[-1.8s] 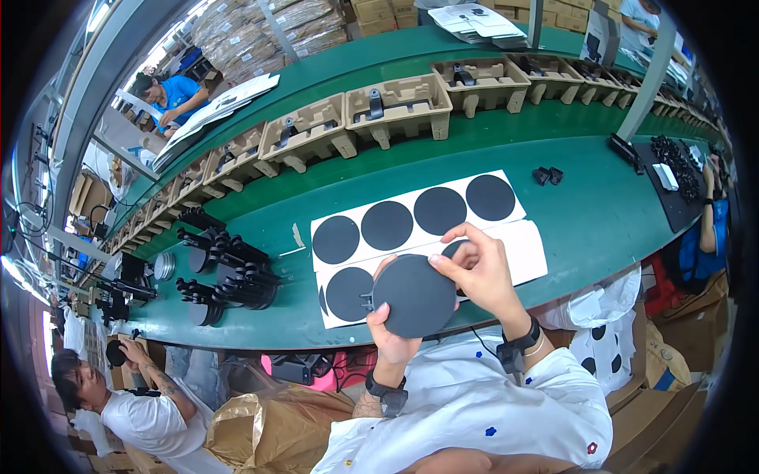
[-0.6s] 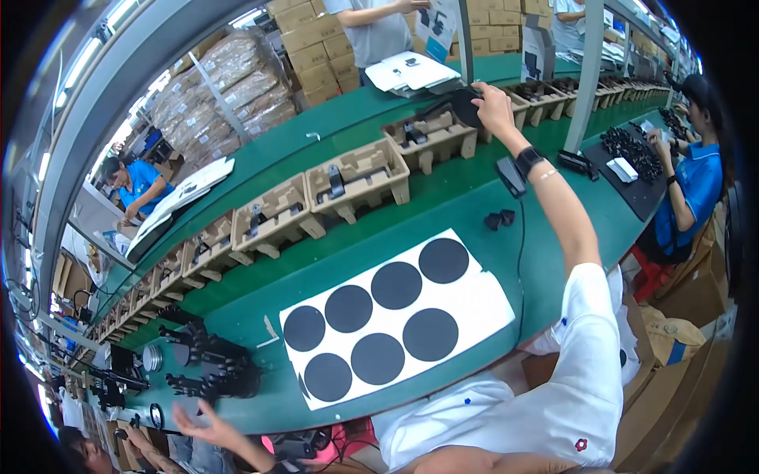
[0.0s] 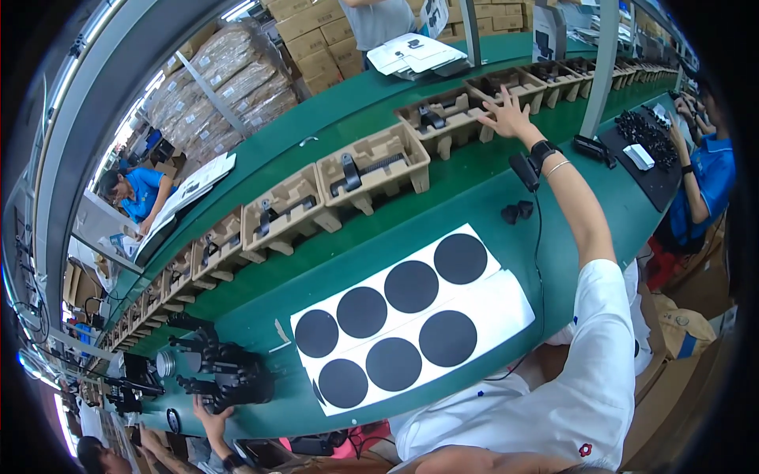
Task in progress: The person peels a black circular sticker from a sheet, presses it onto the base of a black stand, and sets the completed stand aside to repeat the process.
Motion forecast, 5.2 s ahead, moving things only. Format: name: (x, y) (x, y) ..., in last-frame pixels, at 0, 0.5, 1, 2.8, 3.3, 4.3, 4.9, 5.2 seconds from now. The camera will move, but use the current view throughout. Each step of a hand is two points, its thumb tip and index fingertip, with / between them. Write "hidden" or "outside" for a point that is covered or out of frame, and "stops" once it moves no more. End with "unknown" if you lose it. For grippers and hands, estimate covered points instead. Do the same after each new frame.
black stand with round base: (213, 401) (181, 424) (320, 370) (352, 413) (367, 404) (368, 378) (567, 151) (558, 163)
black circular sticker: (460, 258) (460, 258) (454, 278) (383, 393) (377, 400) (371, 374) hidden hidden
white sticker backing sheet: (387, 299) (387, 299) (381, 306) (369, 330) stops
left hand: (228, 410)/(191, 393) (205, 413)/(183, 413) (301, 361)/(312, 345) (283, 442)/(306, 396) (305, 458)/(306, 398) (348, 435)/(338, 375) (317, 442)/(300, 437) (292, 447)/(277, 445)
right hand: (484, 123)/(486, 104) (449, 276)/(431, 275) (448, 287)/(436, 284) (377, 422)/(383, 418) (377, 425)/(385, 422) (382, 397)/(369, 391) (562, 169)/(567, 166) (533, 193)/(534, 198)

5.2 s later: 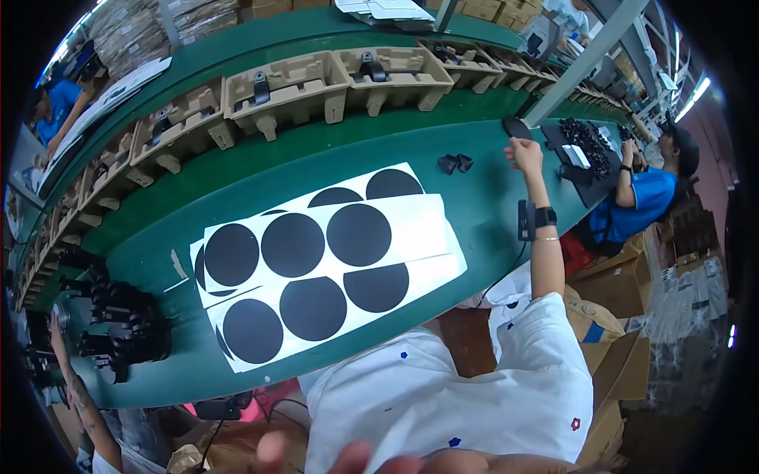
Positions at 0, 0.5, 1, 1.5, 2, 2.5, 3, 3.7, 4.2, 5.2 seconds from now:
black stand with round base: (101, 393) (101, 393) (101, 393) (101, 393) (92, 388) (216, 442) (346, 372) (352, 365) (344, 362) (564, 153)
black circular sticker: (358, 235) (358, 235) (334, 245) (525, 282) (502, 290) (348, 384) (354, 360) (360, 367) (354, 371) hidden
white sticker backing sheet: (326, 239) (326, 239) (306, 243) (338, 226) stops
left hand: (266, 430)/(255, 438) (281, 330)/(254, 285) (301, 268)/(284, 222) (200, 341)/(161, 304) (107, 410)/(76, 383) outside/(157, 417) (271, 457)/(273, 341) (305, 473)/(298, 349) (350, 460)/(290, 346) (93, 386)/(72, 379)
right hand: (512, 138)/(509, 143) (436, 183)/(427, 171) (334, 237)/(315, 226) (550, 284)/(549, 266) (537, 302)/(536, 285) (365, 420)/(392, 396) (414, 386)/(439, 372) (420, 382)/(446, 368) (416, 328)/(440, 313) (577, 163)/(578, 171)

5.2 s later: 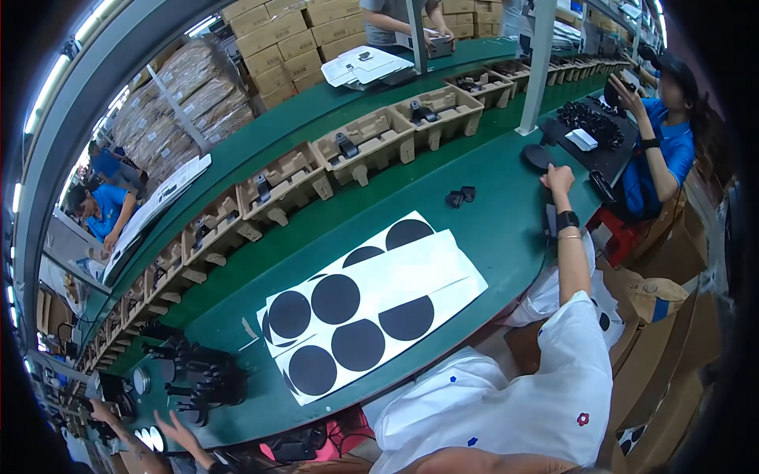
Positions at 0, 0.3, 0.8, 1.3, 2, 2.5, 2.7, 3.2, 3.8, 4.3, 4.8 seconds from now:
black stand with round base: (537, 158) (512, 171) stops
black stand with round base: (196, 406) (187, 400) (186, 424) (239, 374) (250, 366) (291, 373) (291, 372) (290, 381) (281, 373) (435, 218) (499, 162)
black circular sticker: (336, 299) (336, 299) (336, 299) (345, 310) (427, 273) (361, 350) (360, 351) (359, 357) (331, 351) hidden hidden
white sticker backing sheet: (365, 287) (365, 287) (365, 287) (365, 287) (357, 309) stops
left hand: (169, 415)/(154, 411) (192, 408)/(177, 397) (182, 424)/(165, 420) (213, 388)/(227, 355) (222, 379)/(233, 349) (247, 393)/(258, 347) (249, 393)/(259, 347) (269, 409)/(257, 355) (279, 395)/(252, 352) (263, 393)/(224, 387) (192, 427)/(180, 417)
right hand: (547, 165)/(551, 172) (490, 195)/(494, 200) (338, 350)/(322, 330) (300, 325)/(283, 321) (373, 308)/(379, 298) (313, 370)/(329, 363) (315, 367)/(326, 364) (314, 374)/(326, 371) (315, 391)/(307, 384) (462, 217)/(465, 203) (505, 192)/(510, 185)

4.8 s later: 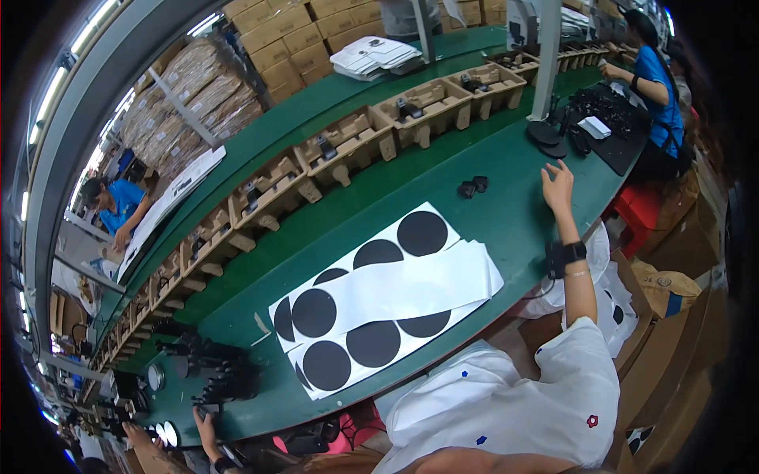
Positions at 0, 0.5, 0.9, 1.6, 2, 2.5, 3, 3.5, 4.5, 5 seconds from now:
black stand with round base: (208, 406) (193, 409) (222, 388) (288, 293) (265, 308) (329, 375) (337, 375) (339, 375) (352, 327) (354, 122)
black circular sticker: (314, 313) (314, 313) (347, 308) (338, 312) (427, 308) (361, 353) (366, 355) (365, 359) (369, 310) hidden
white sticker backing sheet: (391, 292) (392, 300) (399, 297) (404, 292) (389, 304) (424, 288) stops
left hand: (210, 416)/(197, 405) (202, 404)/(186, 393) (230, 391)/(196, 371) (310, 306)/(279, 285) (296, 312)/(263, 294) (260, 419)/(285, 348) (259, 421)/(279, 353) (302, 415)/(284, 352) (352, 369)/(337, 323) (183, 415)/(169, 416)
right hand: (545, 172)/(549, 166) (412, 327)/(393, 311) (377, 292)/(355, 287) (322, 315)/(315, 310) (440, 318)/(445, 314) (357, 376)/(369, 369) (345, 384)/(358, 379) (345, 381)/(356, 378) (367, 334)/(352, 327) (340, 109)/(341, 101)

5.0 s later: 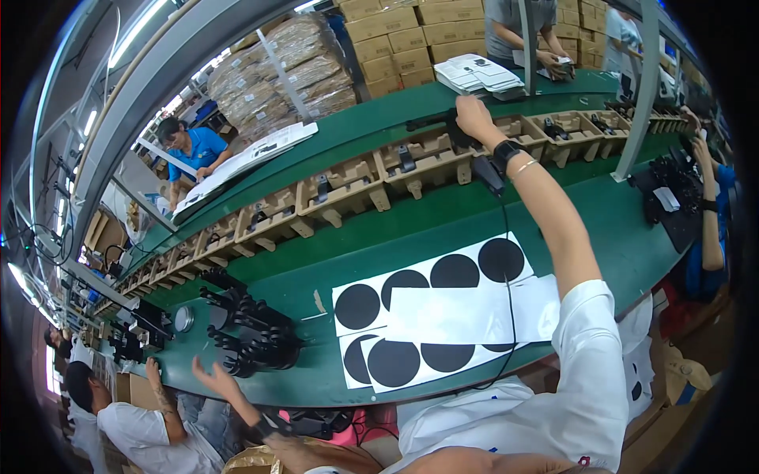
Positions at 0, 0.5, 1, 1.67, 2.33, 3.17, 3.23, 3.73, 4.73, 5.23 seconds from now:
black stand with round base: (460, 128) (502, 113) hidden hidden hidden hidden hidden hidden hidden hidden
black stand with round base: (237, 361) (254, 339) (251, 383) (492, 324) (471, 335) (446, 347) (454, 346) (461, 353) (443, 361) (442, 347)
black circular sticker: hidden hidden hidden (561, 286) (544, 305) (602, 294) (585, 310) (474, 356) (451, 361) (458, 342)
white sticker backing sheet: (472, 314) (472, 314) (472, 314) (635, 258) hidden hidden hidden hidden hidden hidden
white sticker backing sheet: (477, 353) (477, 353) (477, 353) (477, 353) (477, 353) (510, 325) (481, 321) stops
left hand: (208, 368)/(192, 365) (253, 357)/(244, 334) (207, 397)/(196, 368) (412, 356)/(408, 306) (464, 340)/(449, 298) (416, 349)/(430, 305) (421, 351)/(439, 301) (413, 372)/(437, 308) (445, 390)/(427, 327) (447, 368)/(448, 318)
right hand: (456, 111)/(458, 104) (499, 134)/(505, 130) (511, 146)/(511, 126) (645, 301)/(654, 277) (537, 311)/(528, 297) (615, 282)/(618, 277) (586, 307)/(594, 301) (502, 354)/(517, 348) (482, 355)/(503, 347) (487, 348)/(485, 339)

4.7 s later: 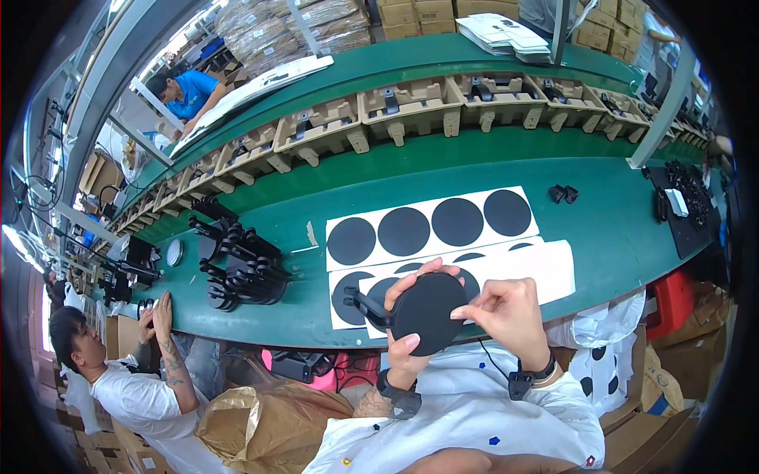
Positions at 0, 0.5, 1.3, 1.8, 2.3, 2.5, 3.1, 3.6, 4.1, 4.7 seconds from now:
black stand with round base: (425, 313) (425, 298) (636, 194) stops
black stand with round base: (222, 296) (222, 296) (225, 290) (195, 300) (360, 272) (361, 269) (380, 278) (356, 287) (374, 296) (376, 298)
black circular sticker: (428, 313) (439, 294) hidden hidden hidden hidden hidden hidden hidden hidden
black circular sticker: (466, 295) (466, 295) (466, 295) (466, 295) (428, 298) (440, 302) (412, 302) (408, 308) (413, 306) (402, 307)
left hand: (417, 343)/(408, 272) (424, 320)/(434, 268) (219, 294)/(207, 278) (209, 302)/(187, 290) (370, 309)/(343, 263) (366, 308)/(340, 261) (343, 300)/(369, 252) (334, 305)/(359, 257) (341, 310)/(365, 259) (380, 325)/(365, 260)
right hand: (462, 313)/(485, 309) (468, 308)/(468, 297) (609, 204)/(610, 207) (451, 281)/(438, 270) (429, 287)/(413, 272) (448, 281)/(443, 271) (432, 301)/(450, 295) (429, 304)/(442, 302) (431, 304)/(444, 302) (423, 305)/(437, 300)

